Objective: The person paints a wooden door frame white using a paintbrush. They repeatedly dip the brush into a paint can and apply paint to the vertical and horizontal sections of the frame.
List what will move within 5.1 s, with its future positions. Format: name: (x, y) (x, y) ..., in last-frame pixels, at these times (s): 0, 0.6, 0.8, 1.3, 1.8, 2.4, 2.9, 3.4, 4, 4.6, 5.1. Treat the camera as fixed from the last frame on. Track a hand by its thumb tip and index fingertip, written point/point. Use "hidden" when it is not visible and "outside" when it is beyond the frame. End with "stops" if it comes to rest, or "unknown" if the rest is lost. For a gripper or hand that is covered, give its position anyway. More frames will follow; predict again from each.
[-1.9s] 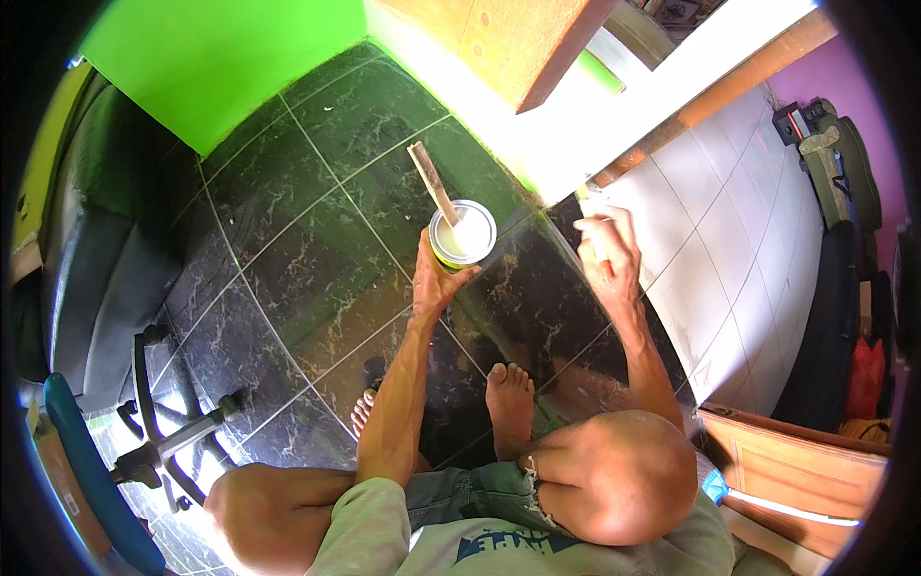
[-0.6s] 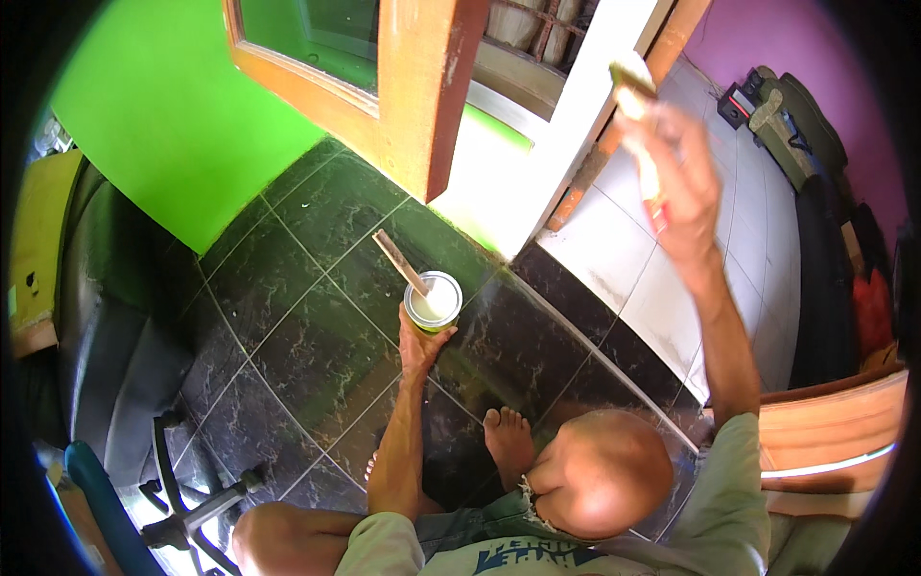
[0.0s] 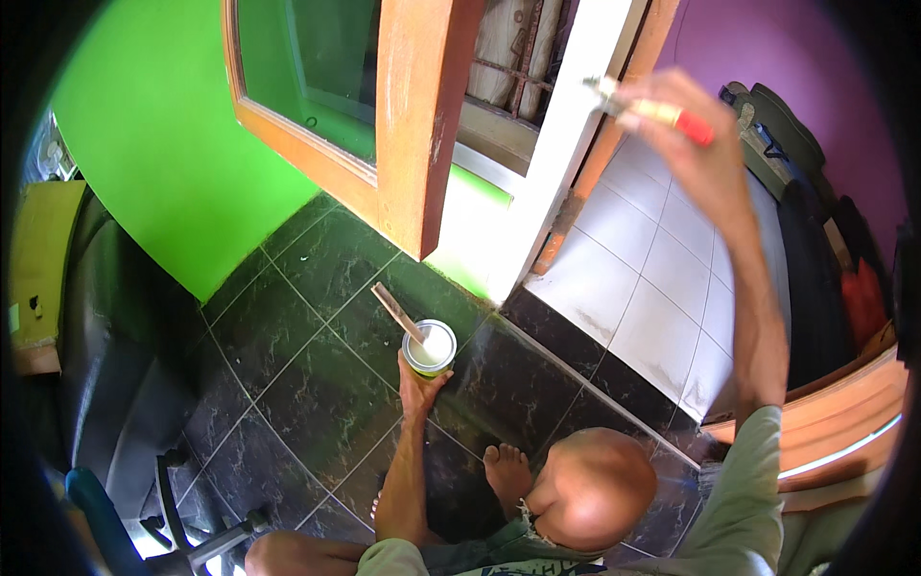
paintbrush with red-tipped wooden handle: (645, 108) (585, 207) (660, 67) (694, 22) (720, 39) outside (655, 43) hidden (599, 96) hidden hidden
right hand: (633, 127)/(622, 100) (589, 218)/(579, 193) (656, 82)/(646, 54) (718, 20)/(696, 9) (729, 52)/(722, 38) outside (660, 58)/(648, 27) outside (604, 104)/(602, 82) unknown

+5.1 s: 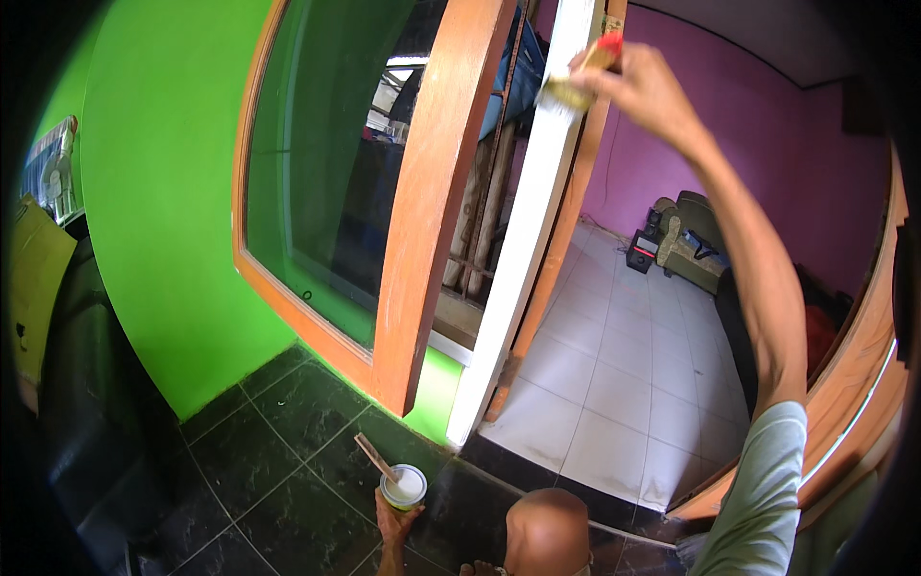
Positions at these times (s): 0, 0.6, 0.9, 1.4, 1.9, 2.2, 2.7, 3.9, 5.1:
paintbrush with red-tipped wooden handle: (580, 78) (581, 118) (638, 41) (629, 48) (641, 25) (607, 116) (638, 8) (585, 122) (562, 141)
right hand: (573, 79)/(577, 71) (593, 127)/(574, 105) (654, 39)/(645, 42) (652, 49)/(644, 53) (635, 39)/(632, 28) (611, 119)/(606, 99) outside (599, 125)/(582, 105) (569, 142)/(571, 126)

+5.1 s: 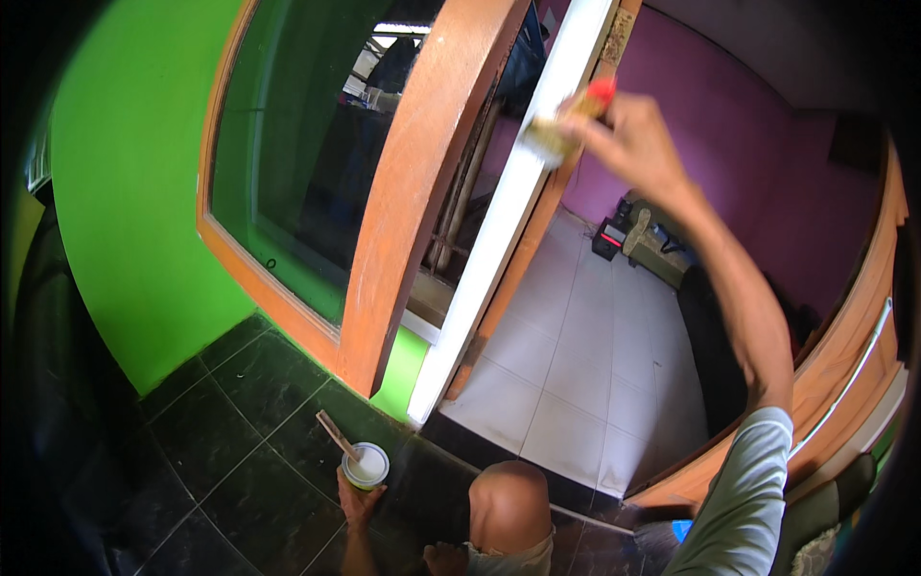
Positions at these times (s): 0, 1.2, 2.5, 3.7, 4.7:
paintbrush with red-tipped wooden handle: (566, 122) (610, 102) (605, 215) (529, 315) (606, 316)
left hand: (389, 489)/(351, 462) (390, 487)/(355, 460) (385, 493)/(348, 467) (374, 495)/(347, 477) (480, 369)/(467, 338)
right hand: (573, 125)/(576, 109) (594, 126)/(593, 105) (607, 226)/(612, 209) (528, 323)/(527, 303) (651, 298)/(628, 287)

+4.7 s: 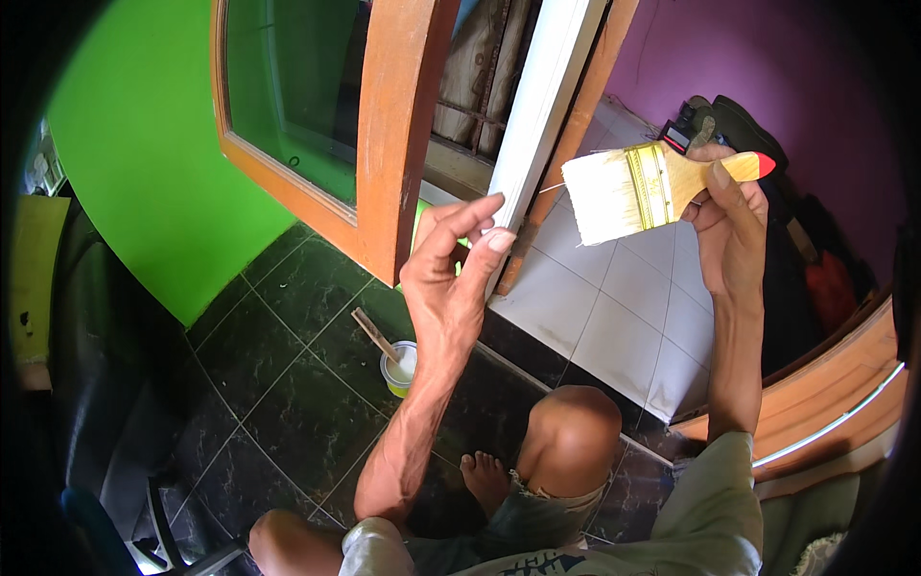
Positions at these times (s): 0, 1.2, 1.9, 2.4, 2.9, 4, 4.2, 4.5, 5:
paintbrush with red-tipped wooden handle: (665, 184) (636, 190) (623, 204) (596, 223) (425, 341) (445, 359) (444, 363) (450, 366) (546, 274)
yellow-green can of white paint with stir stick: (400, 370) (400, 370) (400, 370) (400, 370) (400, 370) (405, 367) (411, 365) (423, 366) (430, 366)
left hand: (512, 241)/(496, 204) (540, 282)/(526, 251) (528, 274)/(520, 265) (494, 343)/(485, 343) (442, 430)/(427, 423) (420, 398)/(393, 366) (425, 400)/(397, 368) (412, 406)/(390, 376) (315, 442)/(315, 424)
right hand: (719, 166)/(690, 152) (685, 172)/(662, 161) (671, 183)/(648, 171) (629, 208)/(610, 199) (434, 333)/(432, 329) (463, 348)/(461, 355) (467, 357)/(462, 363) (474, 364)/(469, 368) (553, 287)/(552, 273)

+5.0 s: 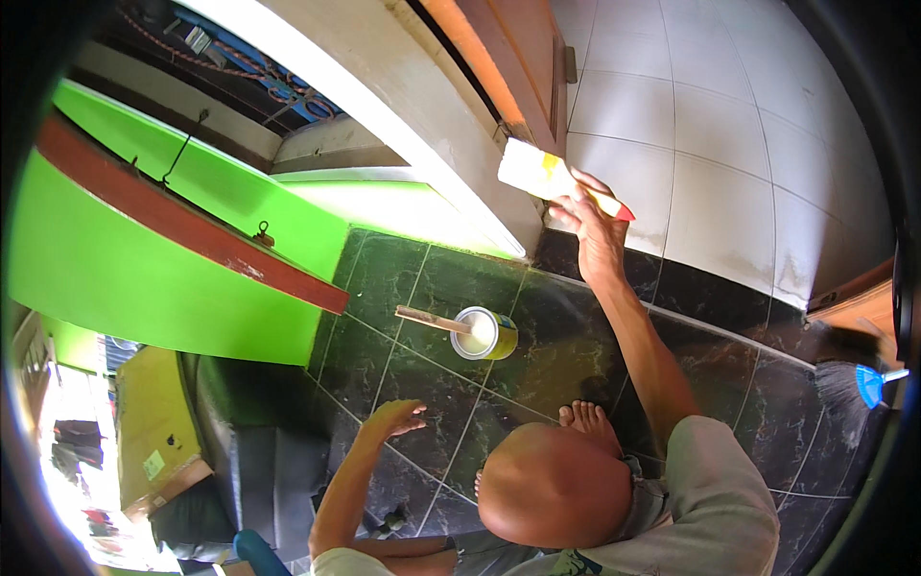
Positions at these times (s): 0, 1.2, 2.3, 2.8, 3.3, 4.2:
paintbrush with red-tipped wooden handle: (561, 180) (550, 200) (500, 169) (533, 188) (507, 134) (486, 221)
left hand: (425, 426)/(425, 408) (397, 462)/(395, 449) stops
right hand: (575, 193)/(571, 174) (559, 196)/(557, 188) (503, 184)/(505, 162) (549, 190)/(542, 191) (498, 137)/(495, 127) (484, 237)/(483, 217)

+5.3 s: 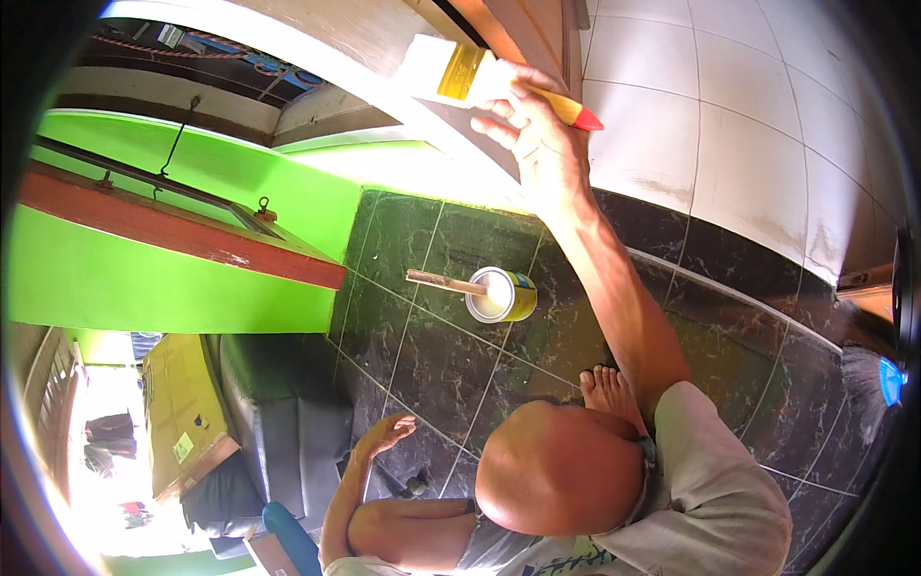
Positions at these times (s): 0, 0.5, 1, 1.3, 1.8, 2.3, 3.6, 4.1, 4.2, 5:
paintbrush with red-tipped wooden handle: (489, 82) (563, 164) (476, 37) (567, 164) (551, 147) (563, 159) (542, 197) (570, 189) (569, 183) (579, 175)
right hand: (521, 97)/(514, 76) (564, 154)/(564, 149) (503, 33)/(489, 17) (579, 163)/(577, 155) (556, 149)/(554, 135) (556, 180)/(555, 167) (535, 200)/(535, 188) (570, 184)/(573, 174) (566, 178)/(568, 173) (587, 172)/(586, 164)

